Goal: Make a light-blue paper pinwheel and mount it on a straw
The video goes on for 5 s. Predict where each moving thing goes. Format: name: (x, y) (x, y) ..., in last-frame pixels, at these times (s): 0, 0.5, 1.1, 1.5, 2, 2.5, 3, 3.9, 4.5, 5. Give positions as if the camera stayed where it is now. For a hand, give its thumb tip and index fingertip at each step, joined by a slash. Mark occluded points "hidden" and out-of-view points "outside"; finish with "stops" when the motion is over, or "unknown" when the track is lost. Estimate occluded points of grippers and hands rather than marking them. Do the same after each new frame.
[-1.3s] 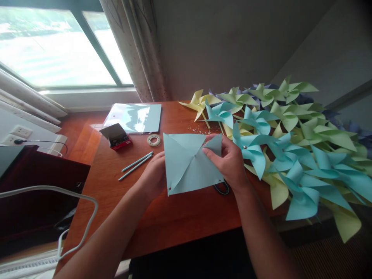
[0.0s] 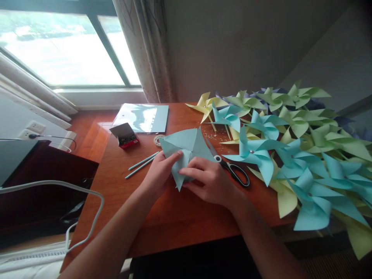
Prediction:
left hand: (186, 152)/(183, 155) (187, 152)/(185, 152) (187, 151)/(186, 155) (185, 150)/(184, 154) (201, 167)/(195, 157) (191, 157)/(184, 154) (195, 162)/(189, 157) (185, 153)/(180, 146) (191, 158)/(183, 155) (194, 163)/(187, 159)
right hand: (186, 182)/(178, 176) (195, 161)/(195, 167) (196, 159)/(199, 166) (196, 159)/(198, 166) (196, 159)/(200, 167) (195, 162)/(194, 163) (198, 159)/(199, 162) (204, 162)/(198, 157) (195, 167)/(196, 173) (195, 164)/(200, 170)

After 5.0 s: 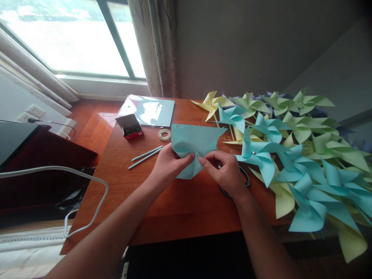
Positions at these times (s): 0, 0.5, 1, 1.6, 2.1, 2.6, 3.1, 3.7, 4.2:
right hand: (200, 159)/(204, 166) (201, 159)/(207, 167) (207, 153)/(207, 160) (222, 143)/(226, 141) (213, 155)/(203, 152) (209, 157)/(197, 155) stops

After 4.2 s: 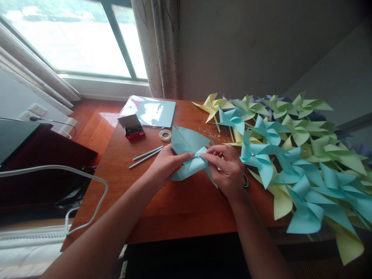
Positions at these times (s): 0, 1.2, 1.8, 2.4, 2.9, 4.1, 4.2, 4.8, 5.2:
light-blue paper pinwheel: (195, 154) (194, 154) (196, 157) (202, 164) (198, 160) (200, 159) stops
left hand: (197, 157)/(193, 150) (197, 155)/(193, 150) (198, 162)/(195, 158) (199, 167)/(199, 168) (199, 161)/(195, 160) (206, 164)/(198, 157) (206, 164)/(198, 157) (200, 158)/(191, 154) (201, 162)/(196, 155)
right hand: (209, 157)/(198, 156) (208, 158)/(198, 156) (207, 161)/(200, 154) (211, 154)/(208, 146) (203, 159)/(204, 157) (205, 156)/(205, 156) (205, 156)/(205, 157) (215, 152)/(216, 154) (201, 160)/(204, 158)

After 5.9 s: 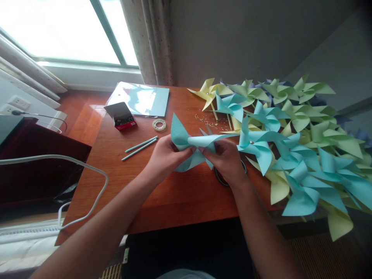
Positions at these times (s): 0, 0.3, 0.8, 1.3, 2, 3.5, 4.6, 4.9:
light-blue paper pinwheel: (196, 147) (196, 147) (197, 146) (197, 148) (201, 151) (188, 140) (193, 144) (194, 142)
left hand: (200, 150)/(195, 146) (202, 149)/(194, 147) (200, 151)/(192, 144) (199, 152)/(193, 147) (200, 155)/(198, 149) (190, 140)/(183, 138) (198, 147)/(190, 145) (198, 146)/(191, 144)
right hand: (199, 149)/(205, 154) (198, 148)/(207, 154) (200, 146)/(204, 147) (201, 151)/(199, 148) (202, 154)/(200, 151) (211, 140)/(212, 139) (199, 144)/(199, 146) (200, 144)/(198, 146)

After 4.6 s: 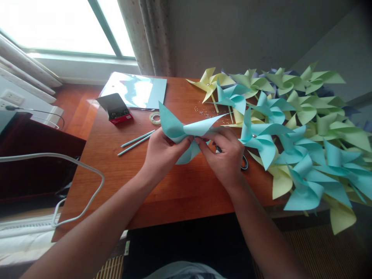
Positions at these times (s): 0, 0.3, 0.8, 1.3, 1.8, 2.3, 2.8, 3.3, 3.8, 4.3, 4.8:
light-blue paper pinwheel: (192, 137) (193, 136) (194, 135) (195, 136) (194, 140) (198, 139) (207, 134) (207, 135) (226, 137) (246, 151) (206, 164)
light-blue straw: (135, 145) (135, 145) (135, 145) (135, 145) (135, 145) (135, 145) (135, 145) (150, 136) (172, 144) (200, 143) (185, 142)
left hand: (197, 141)/(188, 139) (197, 139)/(189, 138) (198, 139)/(189, 137) (198, 140)/(189, 138) (197, 145)/(195, 140) (202, 144)/(196, 138) (146, 128)/(147, 131) (152, 135)/(148, 138) (180, 132)/(178, 127) (204, 130)/(200, 127) (199, 134)/(197, 133)
right hand: (198, 137)/(198, 140) (199, 137)/(197, 140) (204, 135)/(201, 137) (204, 136)/(206, 126) (196, 147)/(200, 140) (200, 142)/(202, 141) (211, 133)/(214, 134) (211, 133)/(213, 133) (230, 136)/(223, 134) (241, 136)/(235, 141) (209, 158)/(205, 161)

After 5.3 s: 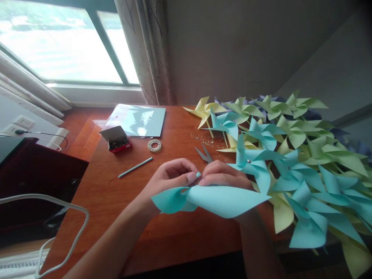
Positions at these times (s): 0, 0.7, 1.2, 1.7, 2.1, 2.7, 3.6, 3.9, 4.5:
left hand: (200, 176)/(197, 177) (196, 179)/(194, 183) (197, 182)/(197, 183) (197, 178)/(196, 179) (198, 179)/(196, 180) (197, 178)/(196, 181) (196, 181)/(195, 182) stops

